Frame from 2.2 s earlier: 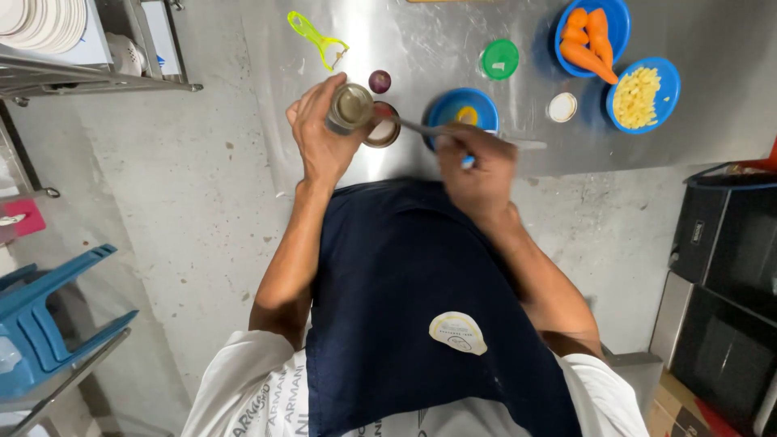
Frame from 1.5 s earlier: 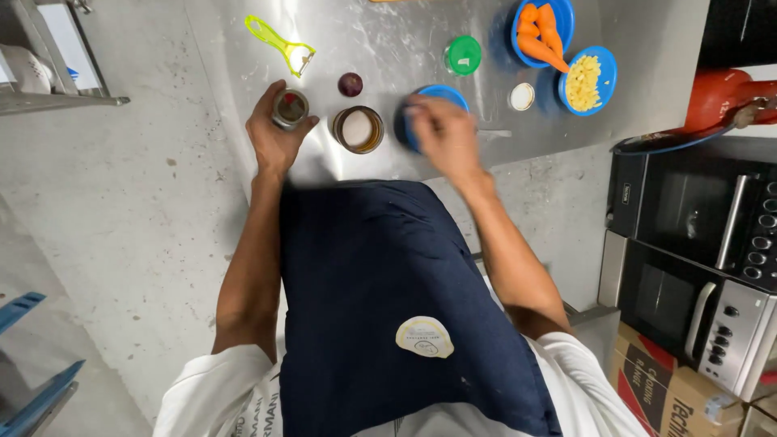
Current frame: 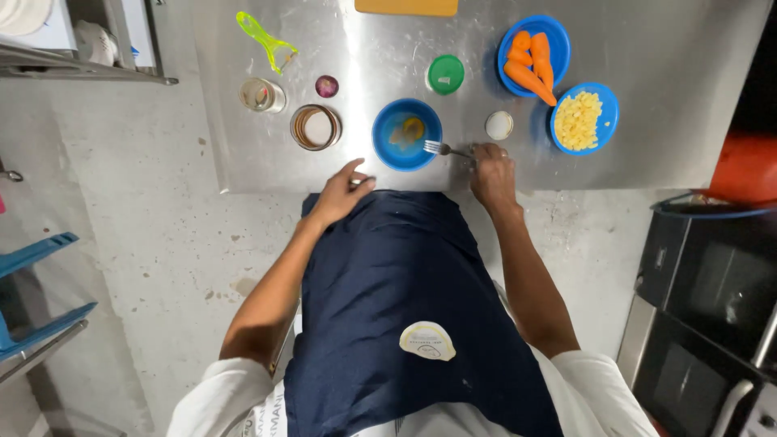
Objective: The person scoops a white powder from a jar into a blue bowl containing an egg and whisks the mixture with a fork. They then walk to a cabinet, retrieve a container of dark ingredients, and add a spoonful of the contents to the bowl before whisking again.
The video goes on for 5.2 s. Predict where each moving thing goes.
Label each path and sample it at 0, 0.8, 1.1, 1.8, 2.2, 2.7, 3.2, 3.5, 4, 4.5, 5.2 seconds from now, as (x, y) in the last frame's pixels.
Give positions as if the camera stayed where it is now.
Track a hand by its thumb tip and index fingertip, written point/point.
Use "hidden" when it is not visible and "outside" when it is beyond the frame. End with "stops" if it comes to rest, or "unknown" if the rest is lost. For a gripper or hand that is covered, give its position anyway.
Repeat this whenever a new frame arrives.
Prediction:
metal fork: (454, 152) (464, 150) (456, 152) (452, 151) (457, 145) (446, 153) (456, 143) (436, 149) (469, 108) (469, 108) hidden
blue bowl with egg: (407, 134) (425, 129) (426, 127) (428, 125) (428, 126) (429, 122) (429, 120) (421, 121) (443, 98) (443, 98) hidden
left hand: (373, 185)/(362, 161) (396, 141)/(388, 122) (397, 139)/(389, 119) (396, 137)/(389, 116) (396, 138)/(389, 117) (397, 135)/(388, 116) (395, 134)/(387, 114) (391, 134)/(384, 117) (389, 169)/(366, 150) (461, 165)/(424, 185) (584, 224)/(588, 226)
right hand: (472, 168)/(473, 150) (465, 164)/(463, 159) (459, 164)/(456, 165) (456, 159)/(451, 158) (462, 154)/(457, 152) (451, 159)/(446, 162) (461, 151)/(460, 161) (442, 158)/(442, 162) (481, 167)/(496, 157) (404, 278)/(408, 280) (499, 242)/(493, 243)

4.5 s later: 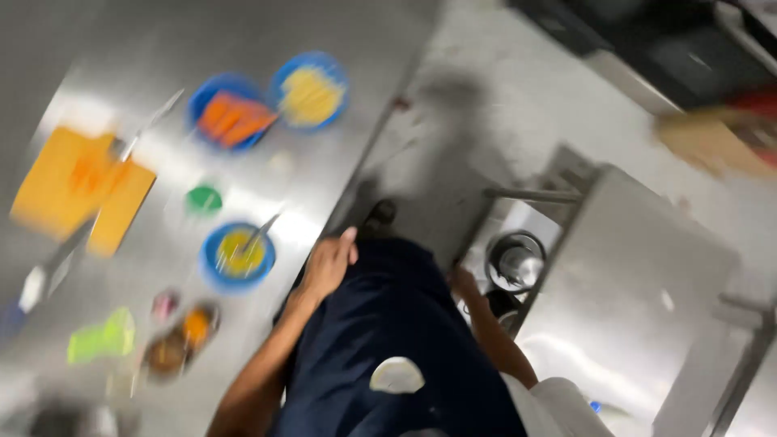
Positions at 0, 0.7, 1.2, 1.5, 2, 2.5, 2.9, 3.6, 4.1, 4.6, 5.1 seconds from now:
left hand: (347, 231)/(350, 263) (467, 129)/(474, 121) outside outside outside outside outside outside outside outside outside
right hand: (448, 279)/(453, 275) (455, 192)/(455, 194) outside outside outside outside outside outside outside outside outside

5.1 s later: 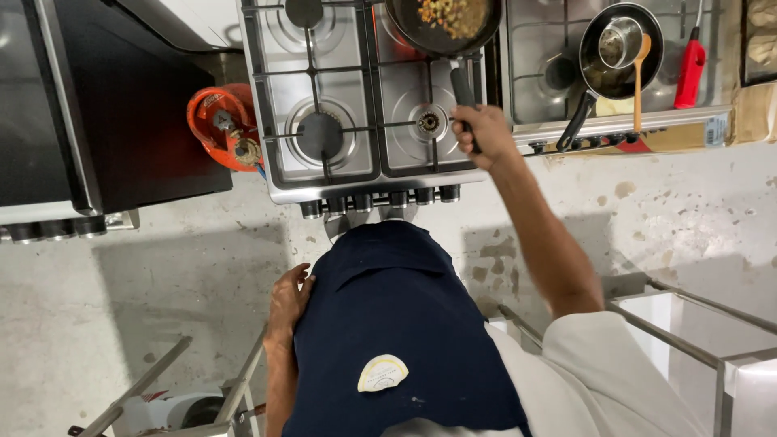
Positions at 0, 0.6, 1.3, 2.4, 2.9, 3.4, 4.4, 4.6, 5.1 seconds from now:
black frying pan with diced vegetables: (446, 12) (454, 20) (457, 32) (438, 4) (438, 4) (438, 4) hidden hidden hidden
left hand: (313, 276)/(308, 265) (315, 280)/(311, 269) (302, 280)/(299, 267) (392, 255)/(386, 262) (697, 343)/(718, 327) (754, 282)/(735, 289) outside outside outside
right hand: (457, 110)/(461, 115) (447, 119)/(449, 124) (453, 102)/(455, 106) (507, 241)/(504, 243) (756, 332)/(711, 303) (765, 329)/(758, 325) outside outside outside

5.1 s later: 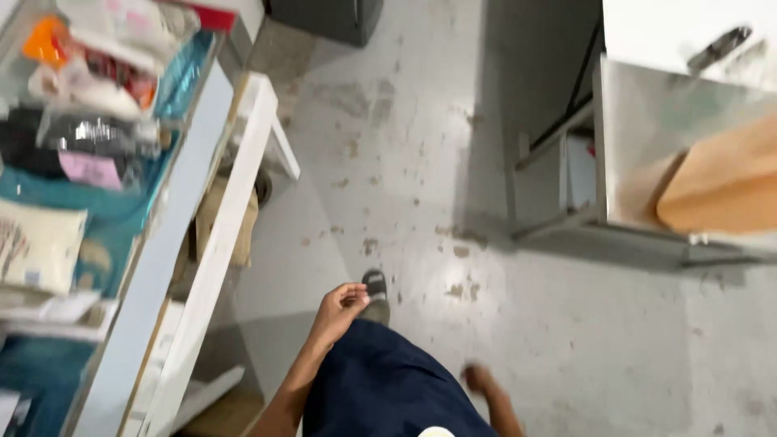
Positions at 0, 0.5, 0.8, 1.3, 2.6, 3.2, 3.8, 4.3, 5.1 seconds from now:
left hand: (369, 297)/(365, 285) (458, 53)/(456, 50) outside outside outside outside outside outside outside
right hand: (461, 364)/(462, 369) (461, 257)/(455, 260) (511, 120)/(511, 127) outside outside outside outside outside outside

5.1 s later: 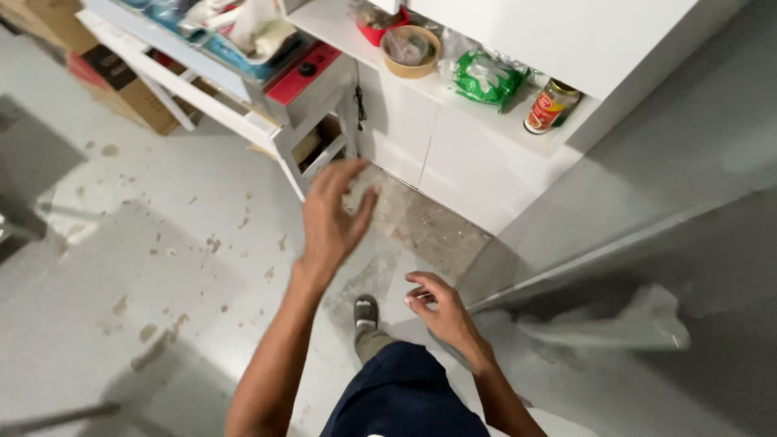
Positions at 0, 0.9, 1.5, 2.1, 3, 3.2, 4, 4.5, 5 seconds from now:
white cabinet door with taped corner: (559, 34) (559, 34) (559, 34) outside outside stops
left hand: (378, 196)/(367, 171) (288, 21)/outside outside outside outside outside outside outside outside
right hand: (410, 311)/(407, 287) (353, 145)/(367, 124) (340, 29)/(348, 6) outside outside outside outside outside outside

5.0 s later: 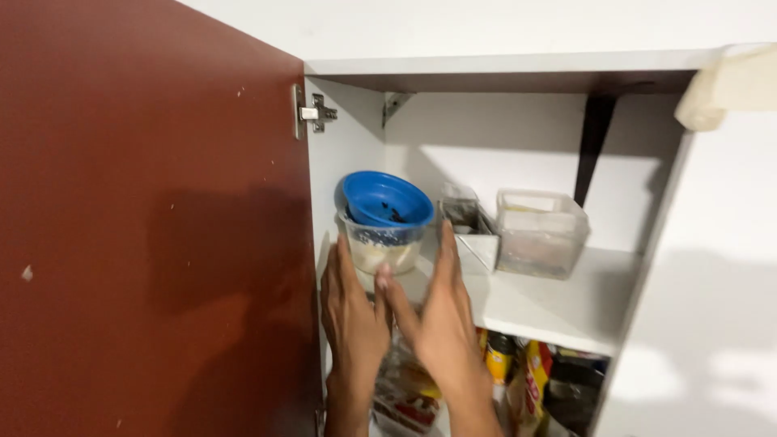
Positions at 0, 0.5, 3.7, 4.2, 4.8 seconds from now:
blue bowl with dark ingredients: (386, 203) (387, 201) outside outside outside
left hand: (387, 272)/(341, 240) (352, 236)/(342, 223) outside unknown
right hand: (379, 277)/(450, 225) (369, 247)/(427, 199) outside outside outside

